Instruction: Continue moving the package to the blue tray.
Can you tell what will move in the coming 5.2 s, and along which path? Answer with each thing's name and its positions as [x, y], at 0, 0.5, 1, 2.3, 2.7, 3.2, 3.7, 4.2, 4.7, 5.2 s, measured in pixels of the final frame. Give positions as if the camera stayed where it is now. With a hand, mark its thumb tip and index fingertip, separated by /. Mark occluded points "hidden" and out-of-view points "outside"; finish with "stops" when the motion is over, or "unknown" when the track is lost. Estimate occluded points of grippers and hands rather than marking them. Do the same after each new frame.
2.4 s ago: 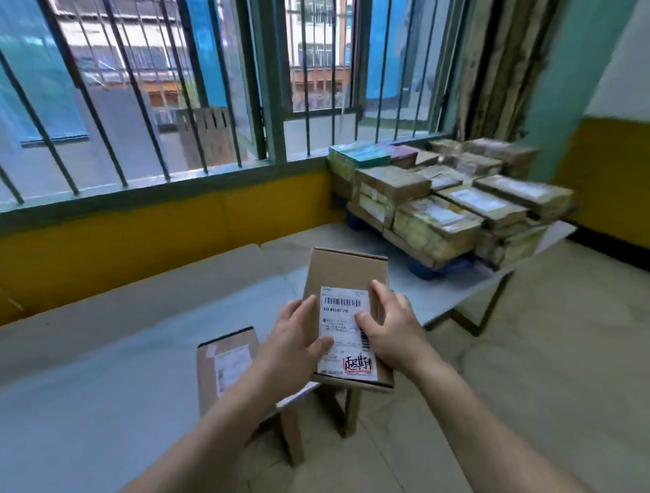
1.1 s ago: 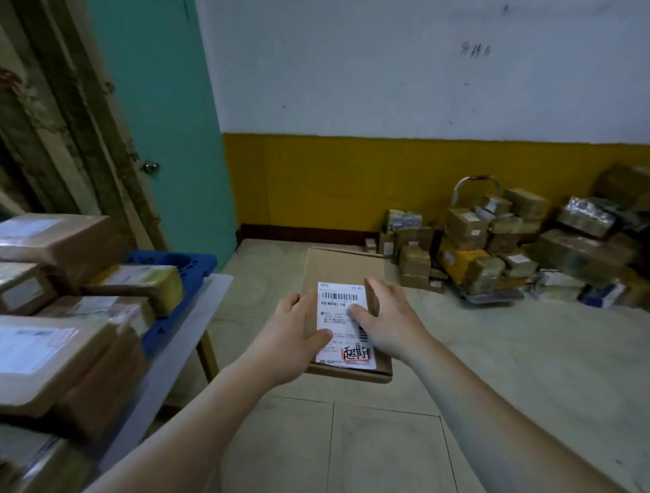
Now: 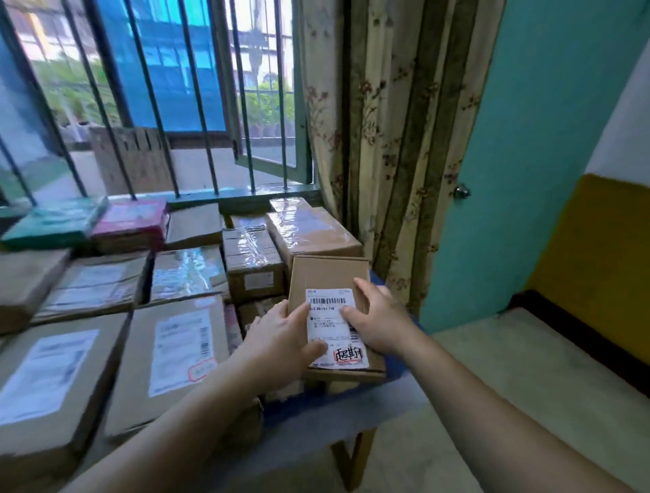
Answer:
flat cardboard box with red-stamped, scribbled label: [331, 317] [295, 340] [286, 341] hidden hidden hidden hidden hidden [283, 346] [283, 346]
left hand: [330, 336]/[313, 291] [293, 354]/[265, 314] [295, 358]/[275, 342] unknown
right hand: [341, 301]/[357, 273] [301, 322]/[308, 297] [282, 326]/[295, 296] outside outside outside outside outside unknown

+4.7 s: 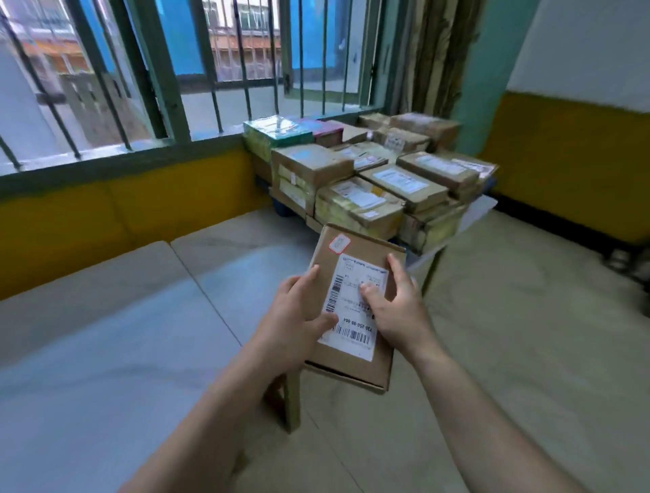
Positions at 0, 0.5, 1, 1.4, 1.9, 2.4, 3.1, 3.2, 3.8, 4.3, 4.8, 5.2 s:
flat cardboard box with white label and small red corner sticker: [352, 307] [609, 285] [639, 226] outside [576, 160] [495, 153] [468, 164] [467, 165] [472, 165] [476, 160] [488, 150] [486, 158]
small yellow taped package: [478, 171] [478, 171] [478, 171] [478, 171] [478, 171] [478, 168] [477, 165] [476, 165] [480, 163] [478, 162] [495, 181] [495, 181]
left hand: [335, 308]/[315, 257] [616, 280]/[594, 229] [639, 212]/[627, 178] outside [584, 153]/[565, 133] [509, 149]/[487, 135] [480, 157]/[458, 150] [479, 158]/[456, 152] [479, 160]/[457, 153] [480, 156]/[460, 148] [493, 147]/[471, 139] [488, 155]/[466, 153]
right hand: [365, 280]/[389, 250] outside outside outside [595, 147]/[597, 135] [507, 140]/[499, 129] [484, 166]/[467, 159] [486, 170]/[467, 163] [492, 173]/[476, 160] [491, 175]/[474, 161] [488, 139]/[476, 134] [483, 151]/[471, 144]

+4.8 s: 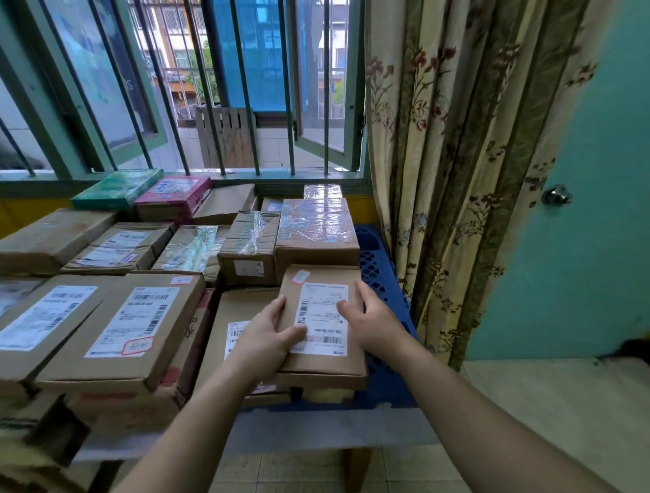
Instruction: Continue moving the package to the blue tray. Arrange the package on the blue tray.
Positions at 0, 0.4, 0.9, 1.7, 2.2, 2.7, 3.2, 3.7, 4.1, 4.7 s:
flat cardboard box with white label and small red corner sticker: [321, 323] [338, 336] [327, 332] [328, 324] stops
left hand: [306, 324]/[285, 287] [311, 335]/[295, 307] [305, 339]/[292, 305] [281, 334]/[267, 315] [195, 316]/[179, 289] [178, 328]/[166, 296] [95, 304]/[80, 283] [79, 325]/[85, 296] [6, 313]/[20, 297] [7, 283]/[16, 261]
right hand: [338, 301]/[355, 277] [352, 318]/[361, 291] [316, 310]/[335, 286] [305, 316]/[317, 289] [249, 319]/[266, 286] [210, 330]/[219, 308] [151, 305]/[174, 284] [105, 314]/[141, 285] [32, 311]/[88, 282] [28, 301]/[88, 270]

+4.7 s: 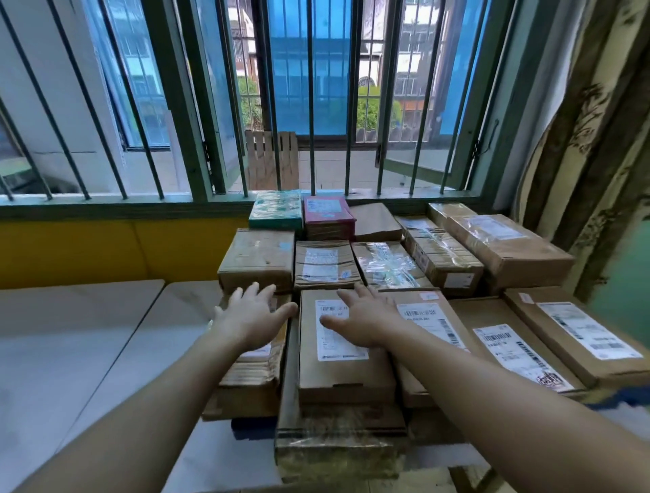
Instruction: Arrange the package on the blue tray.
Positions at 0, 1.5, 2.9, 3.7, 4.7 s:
left hand: [294, 299]/[271, 279] [362, 266]/[350, 259] [469, 256]/[450, 241] [463, 231]/[450, 225] [454, 210]/[432, 211]
right hand: [320, 316]/[337, 286] [369, 269]/[371, 260] [478, 236]/[474, 226] [462, 220]/[463, 211] [441, 208]/[443, 204]

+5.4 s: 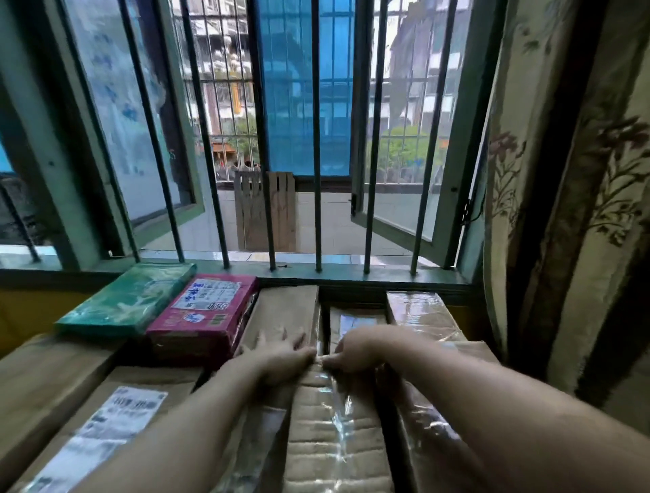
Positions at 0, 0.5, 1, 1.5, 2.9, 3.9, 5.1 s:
left hand: [317, 352]/[302, 332] [242, 334]/[244, 296] [236, 345]/[225, 312] [146, 310]/[140, 295] [26, 354]/[35, 324] [24, 346]/[53, 330] outside
right hand: [321, 360]/[346, 361] [262, 349]/[284, 320] [259, 349]/[277, 325] [185, 324]/[212, 299] [62, 359]/[113, 318] [38, 359]/[104, 325] outside

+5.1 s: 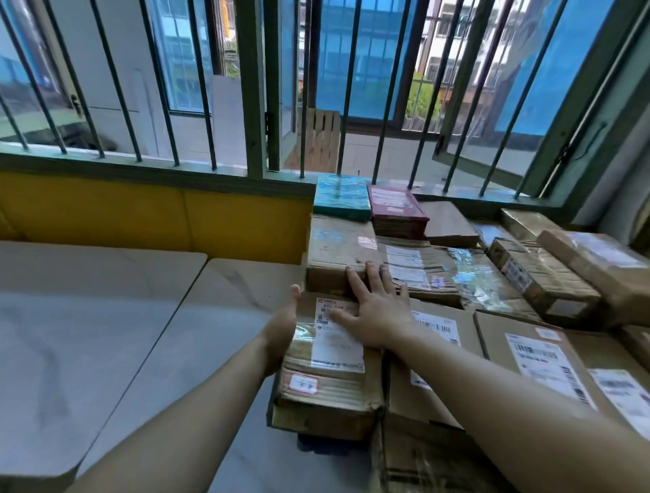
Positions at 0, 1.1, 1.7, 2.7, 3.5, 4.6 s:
left hand: [299, 284]/[328, 309] [301, 298]/[332, 318] [394, 427]/[370, 360] [410, 479]/[411, 413] [432, 478]/[416, 382] [607, 480]/[585, 389]
right hand: [328, 310]/[349, 262] [352, 330]/[372, 296] [396, 394]/[403, 351] [447, 490]/[437, 401] [459, 484]/[453, 385] outside

